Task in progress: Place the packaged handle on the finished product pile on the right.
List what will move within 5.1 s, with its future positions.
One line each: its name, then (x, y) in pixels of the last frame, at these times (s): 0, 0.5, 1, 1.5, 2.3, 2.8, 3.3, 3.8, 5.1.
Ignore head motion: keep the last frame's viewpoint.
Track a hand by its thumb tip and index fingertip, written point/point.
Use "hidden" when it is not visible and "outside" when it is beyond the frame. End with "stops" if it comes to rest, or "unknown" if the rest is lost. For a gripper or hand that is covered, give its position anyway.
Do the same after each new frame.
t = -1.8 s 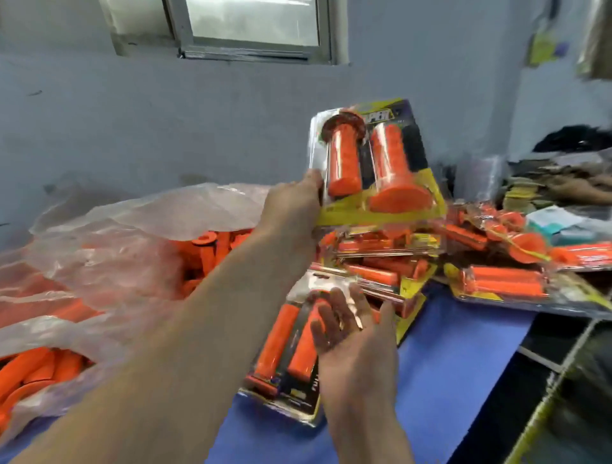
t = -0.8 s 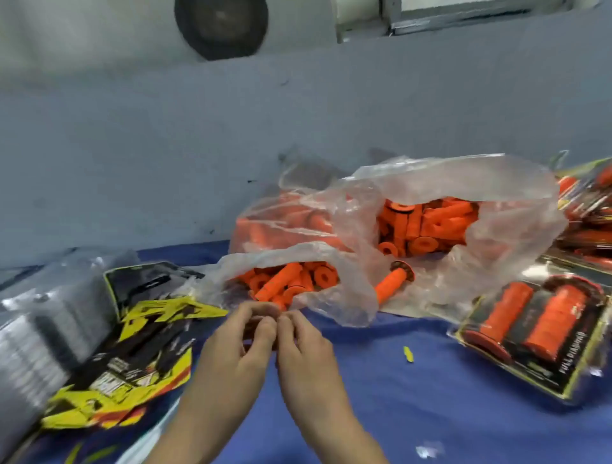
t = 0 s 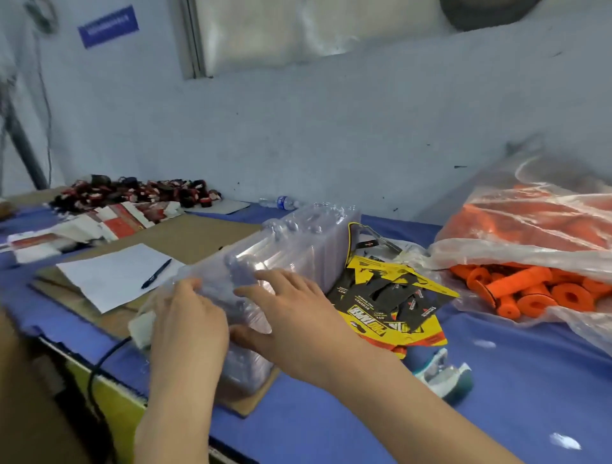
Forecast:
clear plastic clamshell: (273, 244) (283, 242) (286, 239) (286, 240) (284, 241) (284, 241) (283, 240) (280, 240) (414, 169)
left hand: (194, 297)/(197, 276) (173, 309)/(186, 269) (171, 300)/(192, 262) (171, 295)/(186, 257) (169, 290)/(184, 261) (169, 292)/(186, 262) (169, 291)/(185, 262) (171, 287)/(185, 262) (249, 221)/(248, 216)
right hand: (232, 325)/(236, 282) (227, 308)/(234, 297) (228, 301)/(232, 292) (229, 299)/(229, 296) (227, 309)/(214, 297) (236, 313)/(223, 304) (233, 312)/(221, 299) (235, 292)/(234, 292) outside

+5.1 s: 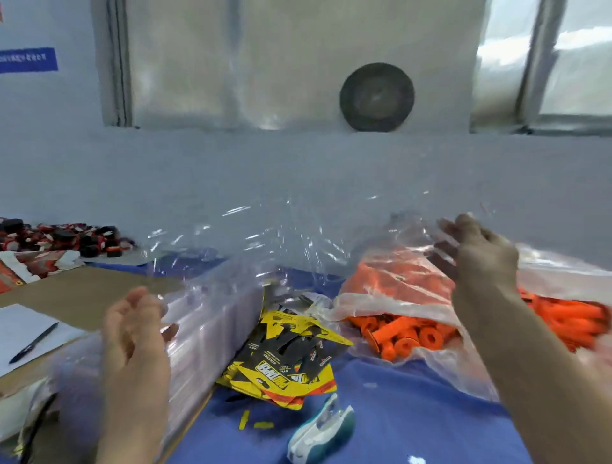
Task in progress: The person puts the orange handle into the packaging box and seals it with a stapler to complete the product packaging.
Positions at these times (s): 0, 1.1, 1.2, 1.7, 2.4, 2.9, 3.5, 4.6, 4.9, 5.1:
clear plastic clamshell: (301, 244) (401, 377) (401, 384) (387, 387) (430, 304) outside outside stops
black and yellow insert card: (287, 356) (287, 356) (287, 356) (287, 356) (287, 356) (287, 356) (305, 327) (392, 387) (397, 396) (423, 379)
left hand: (147, 297)/(147, 292) (290, 382)/(282, 369) (281, 382)/(277, 368) (286, 363)/(293, 348) (289, 336)/(304, 337) (307, 395)/(299, 365) (294, 340)/(289, 350) (344, 328)/(339, 340) (351, 337)/(351, 349) (356, 369)/(369, 369)
right hand: (465, 216)/(454, 221) (574, 439)/(555, 422) (571, 439)/(554, 423) (526, 404)/(526, 406) (433, 234)/(416, 250) (375, 417)/(364, 408) (422, 385)/(404, 357) (473, 369)/(458, 379) (484, 388)/(472, 391) (505, 398)/(508, 399)

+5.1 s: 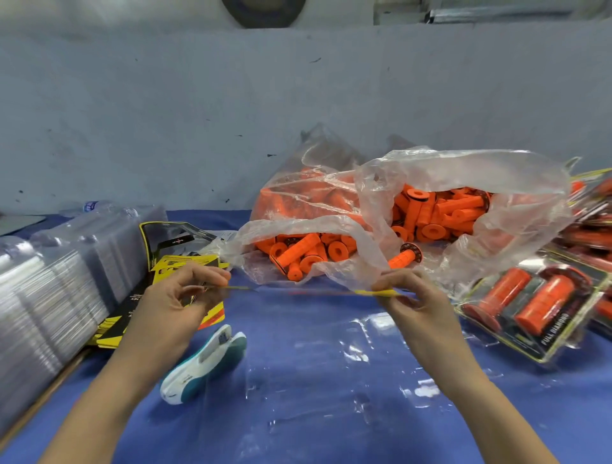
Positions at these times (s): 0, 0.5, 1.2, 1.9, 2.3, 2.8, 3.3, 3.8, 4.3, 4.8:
clear plastic clamshell: (382, 383) (382, 383) (382, 383) (393, 375) (395, 376) (400, 369) (413, 376) stops
black and yellow insert card: (301, 290) (307, 290) (261, 351) (293, 385) (297, 390) (308, 372) (318, 376) stops
left hand: (223, 296)/(227, 292) (219, 306)/(229, 301) (204, 309)/(204, 321) (230, 343)/(227, 356) (241, 343)/(216, 370) (236, 359)/(239, 342) (253, 366)/(260, 348) (245, 382)/(249, 357) (240, 390)/(249, 353) (236, 366)/(243, 349)
right hand: (371, 290)/(370, 290) (373, 294)/(375, 290) (378, 295)/(367, 285) (366, 322)/(360, 310) (361, 329)/(361, 313) (376, 320)/(375, 306) (359, 324)/(352, 314) (361, 324)/(354, 313) (361, 324)/(354, 315) (372, 304)/(361, 297)

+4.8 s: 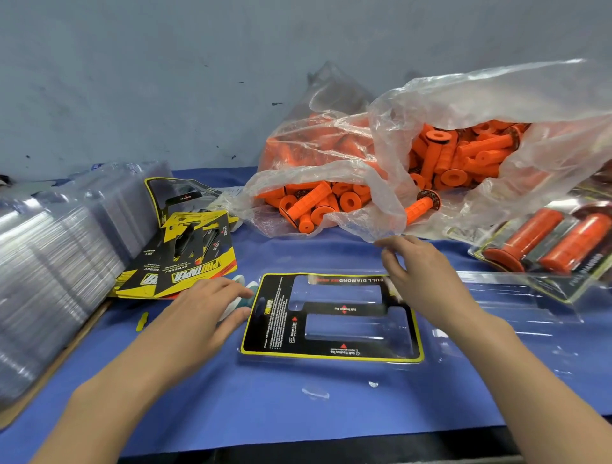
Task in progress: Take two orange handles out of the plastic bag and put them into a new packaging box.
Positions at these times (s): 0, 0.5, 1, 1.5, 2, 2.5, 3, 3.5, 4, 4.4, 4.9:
orange rubber handle grip: (309, 201) (309, 201) (309, 201) (309, 201) (309, 201) (313, 199) (301, 205) (335, 220) (336, 220) (347, 202) (336, 185)
left hand: (249, 310)/(255, 296) (390, 385)/(398, 355) (381, 376)/(409, 357) (398, 378)/(411, 356) (372, 306)/(370, 309) (298, 216)/(292, 211) (288, 209)/(281, 214) (344, 213)/(331, 217) (331, 218)/(338, 214) (322, 188)/(337, 203) (319, 189)/(338, 203)
right hand: (386, 250)/(375, 243) (395, 263)/(386, 260) (395, 270)/(382, 264) (399, 267)/(380, 263) (397, 246)/(381, 239) (380, 222)/(366, 215) (373, 220)/(359, 212) (340, 213)/(332, 212) (352, 210)/(335, 211) (346, 213)/(347, 199) (339, 223)/(329, 198)

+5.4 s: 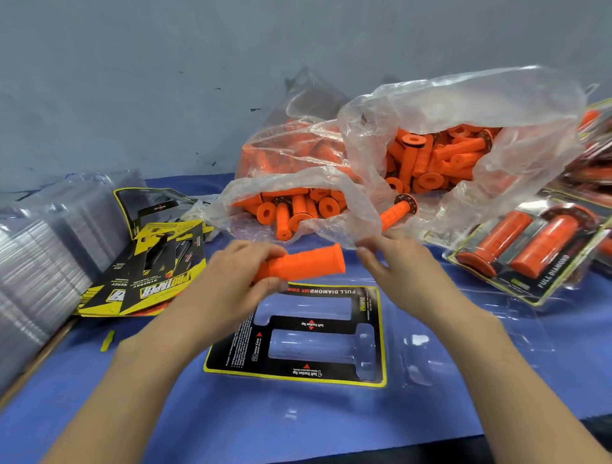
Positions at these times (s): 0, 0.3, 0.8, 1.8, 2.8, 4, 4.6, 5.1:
orange rubber handle grip: (301, 265) (305, 293) (312, 305) (314, 307) (320, 307) stops
orange rubber handle grip: (395, 213) (395, 213) (395, 213) (395, 213) (405, 211) (341, 232) (312, 253) (323, 233)
left hand: (287, 282)/(290, 254) (291, 298)/(297, 272) (302, 308)/(306, 280) (311, 303)/(328, 292) (410, 200)/(410, 199) (337, 247)/(339, 214) (296, 252)/(292, 238) (327, 236)/(320, 213)
right hand: (361, 248)/(355, 249) (348, 280)/(353, 286) (349, 288)/(348, 280) (349, 287)/(347, 277) (387, 241)/(398, 262) (330, 247)/(327, 236) (299, 268)/(300, 258) (320, 231)/(307, 227)

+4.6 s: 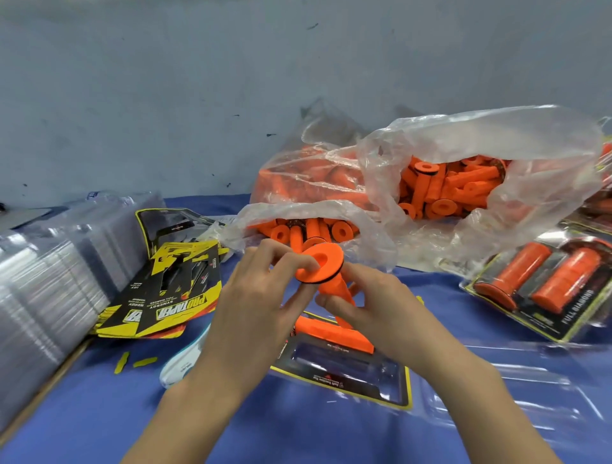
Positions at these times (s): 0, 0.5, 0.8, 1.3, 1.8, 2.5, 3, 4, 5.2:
black and yellow insert card: (320, 356) (320, 356) (320, 356) (320, 356) (320, 356) (320, 356) (320, 356) (320, 356) (316, 342)
orange rubber handle grip: (330, 280) (345, 262) (338, 270) (361, 352) (359, 367) (357, 375) (346, 379) (383, 384) (339, 377)
left hand: (317, 282)/(313, 267) (349, 267)/(342, 244) (326, 291)/(338, 259) (340, 349)/(365, 331) (344, 362)/(365, 342) (373, 390)/(381, 374) (384, 424)/(407, 421) (413, 406)/(407, 376) (240, 348)/(235, 374)
right hand: (319, 296)/(318, 286) (342, 261)/(327, 255) (361, 296)/(346, 292) (392, 316)/(383, 303) (387, 322)/(378, 306) (389, 322)/(375, 310) (399, 315)/(374, 303) (404, 306)/(379, 296) (467, 418)/(476, 418)

